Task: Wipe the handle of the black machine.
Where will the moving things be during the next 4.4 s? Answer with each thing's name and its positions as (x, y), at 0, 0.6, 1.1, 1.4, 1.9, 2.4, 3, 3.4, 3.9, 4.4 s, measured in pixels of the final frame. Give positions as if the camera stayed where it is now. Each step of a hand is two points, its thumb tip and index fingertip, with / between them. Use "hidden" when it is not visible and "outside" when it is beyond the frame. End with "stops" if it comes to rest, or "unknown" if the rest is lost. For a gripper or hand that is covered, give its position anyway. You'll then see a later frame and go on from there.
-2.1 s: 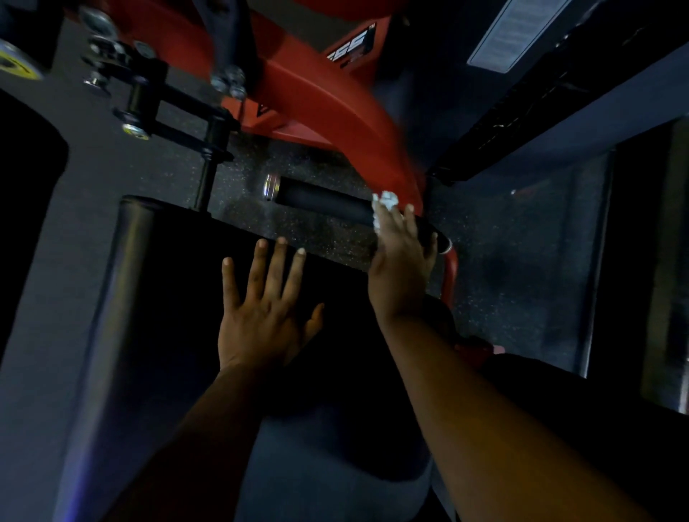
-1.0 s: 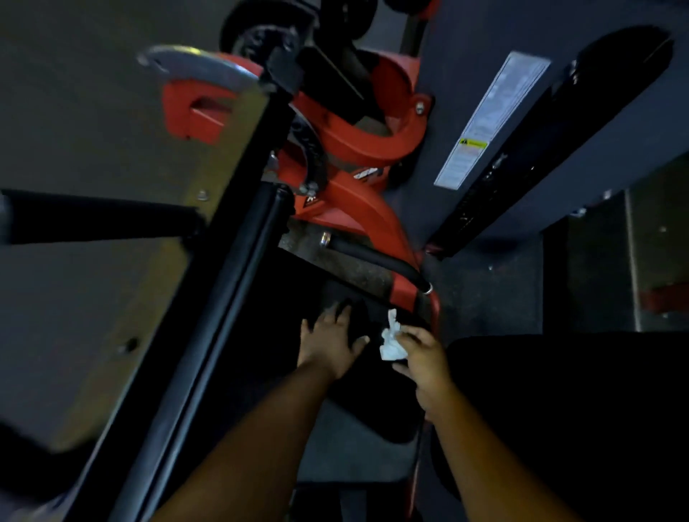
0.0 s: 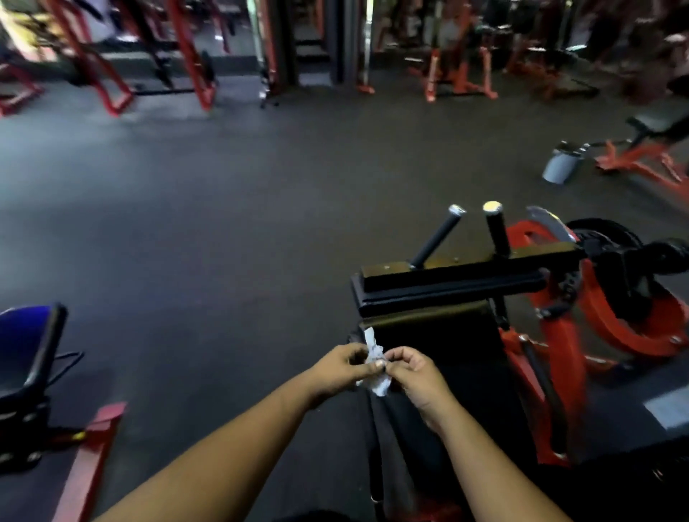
crumpled white wipe: (376, 364) (213, 446) (104, 487) outside outside outside outside outside outside outside
left hand: (386, 364)/(377, 366) (194, 450)/(196, 450) (95, 490)/(101, 489) outside outside outside outside outside outside outside
right hand: (381, 369)/(382, 365) (231, 434)/(218, 438) (113, 468)/(110, 478) (42, 512)/(30, 516) outside outside outside outside outside outside

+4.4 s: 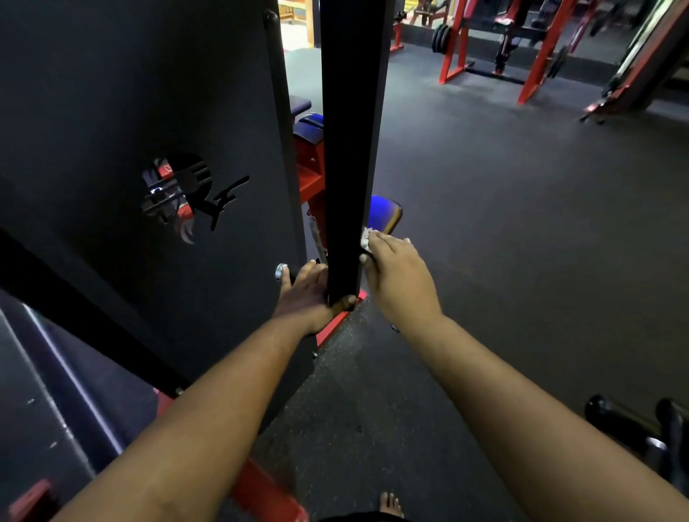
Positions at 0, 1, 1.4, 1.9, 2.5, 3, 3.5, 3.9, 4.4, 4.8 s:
crumpled white wipe: (367, 240) (397, 253) (371, 246) (408, 272) (376, 276) (415, 257) (412, 308) (390, 271) (409, 268) (412, 280)
left hand: (353, 294)/(334, 260) (350, 298)/(329, 263) (351, 299)/(330, 260) (366, 290)/(321, 249) (375, 289)/(321, 242) (373, 277)/(322, 239) (369, 272)/(320, 252) (388, 223)/(388, 160) (358, 245)/(359, 209) (382, 242)/(368, 215)
right hand: (373, 256)/(371, 229) (407, 277)/(404, 258) (386, 259)/(379, 240) (397, 309)/(408, 276) (397, 297)/(381, 272) (439, 267)/(421, 256) (438, 319)/(420, 312) (408, 283)/(389, 263) (431, 272)/(416, 249) (429, 299)/(419, 294)

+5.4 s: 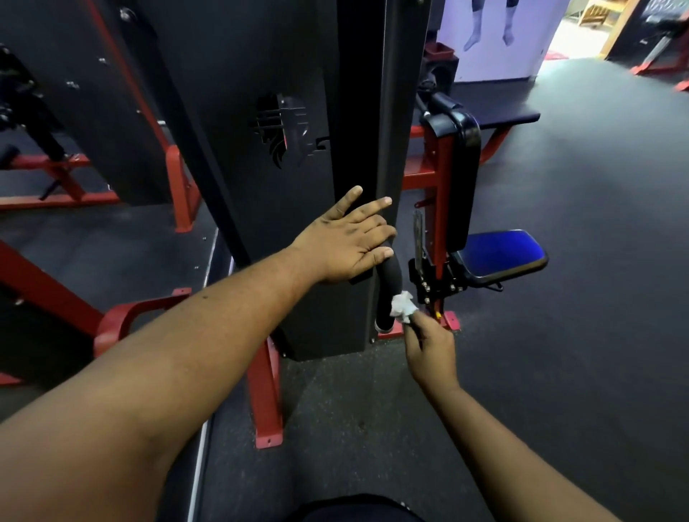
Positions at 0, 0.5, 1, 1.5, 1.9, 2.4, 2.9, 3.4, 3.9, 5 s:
crumpled white wipe: (403, 307) (411, 299) (402, 310) (396, 321) (389, 300) (432, 251) (383, 218) (329, 222) (343, 241) (341, 239)
left hand: (388, 247)/(390, 223) (399, 246)/(409, 215) (410, 251)/(408, 248) (407, 252)/(414, 242) (402, 251)/(415, 239) (395, 255)/(402, 230) (385, 249)/(358, 222) (378, 245)/(335, 236) (366, 200)/(349, 231) (356, 218)/(323, 240)
right hand: (409, 327)/(397, 323) (425, 301)/(428, 268) (412, 324)/(413, 292) (404, 336)/(395, 316) (394, 329)/(389, 303) (440, 259)/(435, 251) (393, 216)/(391, 216) (340, 223)/(320, 218) (356, 238)/(340, 246) (358, 240)/(341, 245)

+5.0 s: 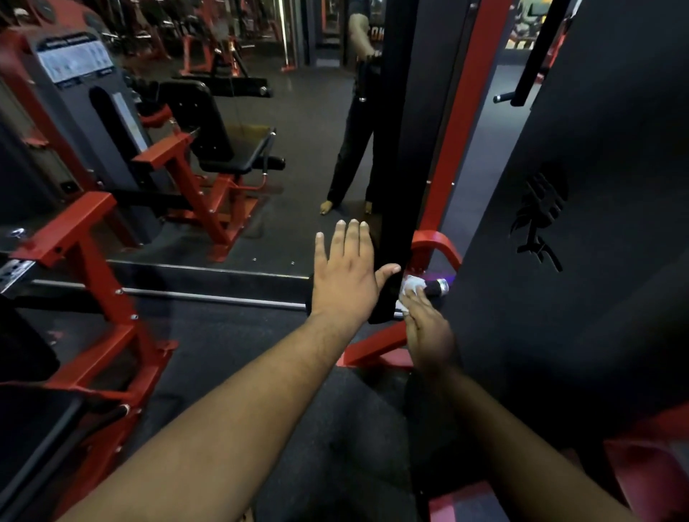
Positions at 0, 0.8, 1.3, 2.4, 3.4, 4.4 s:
crumpled white wipe: (410, 292) (431, 267) (412, 281) (435, 302) (407, 281) (425, 278)
right hand: (414, 315)/(404, 294) (442, 280)/(437, 266) (415, 303)/(402, 285) (433, 300)/(433, 295) (409, 300)/(403, 275) (441, 284)/(430, 273)

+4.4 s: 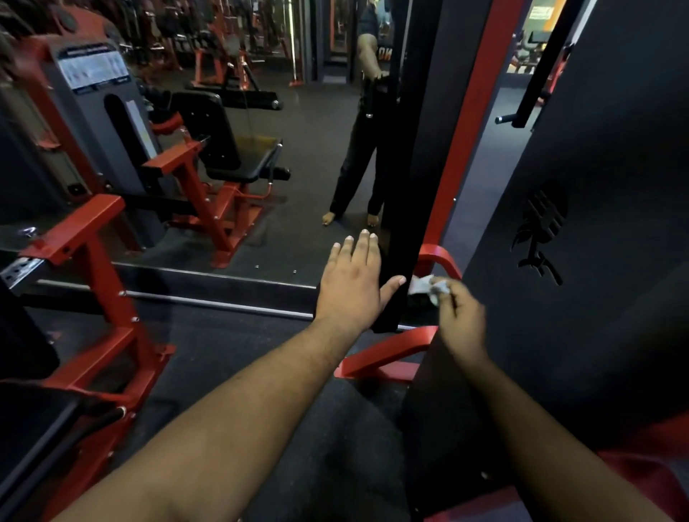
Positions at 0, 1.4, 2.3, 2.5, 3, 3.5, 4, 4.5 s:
crumpled white wipe: (428, 287) (429, 294) (430, 308) (415, 317) (421, 332) (421, 452) outside hidden
left hand: (398, 275)/(365, 236) (399, 276)/(365, 237) (400, 274)/(367, 237) (398, 275)/(365, 238) (392, 289)/(370, 241) (370, 386)/(383, 318) outside unknown
right hand: (444, 294)/(433, 283) (439, 310)/(431, 289) (435, 304)/(432, 300) (414, 313)/(411, 306) (425, 341)/(420, 327) (427, 468)/(427, 448) outside unknown

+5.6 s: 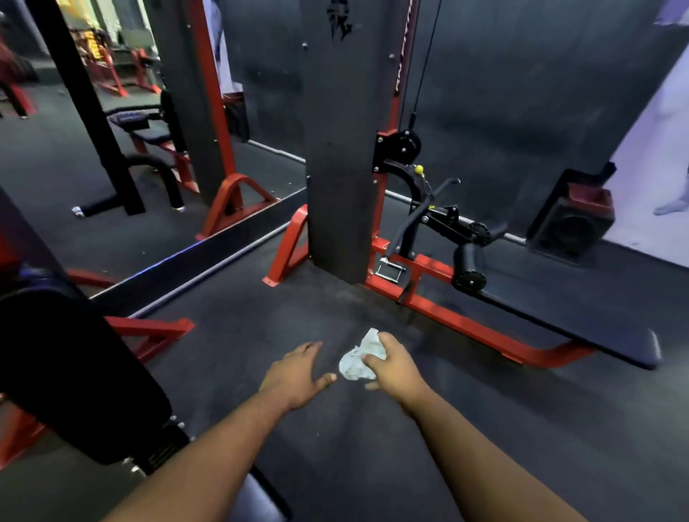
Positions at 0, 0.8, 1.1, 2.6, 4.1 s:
crumpled white wipe: (362, 357) (304, 258) (266, 237) (138, 158) (145, 157)
left hand: (336, 373)/(320, 337) (291, 274)/(269, 258) (254, 252)/(230, 241) (137, 179)/(119, 186) (139, 186)/(114, 184)
right hand: (367, 357)/(366, 347) (305, 256)/(305, 255) (271, 235)/(263, 226) (153, 165)/(130, 150) (167, 174)/(145, 160)

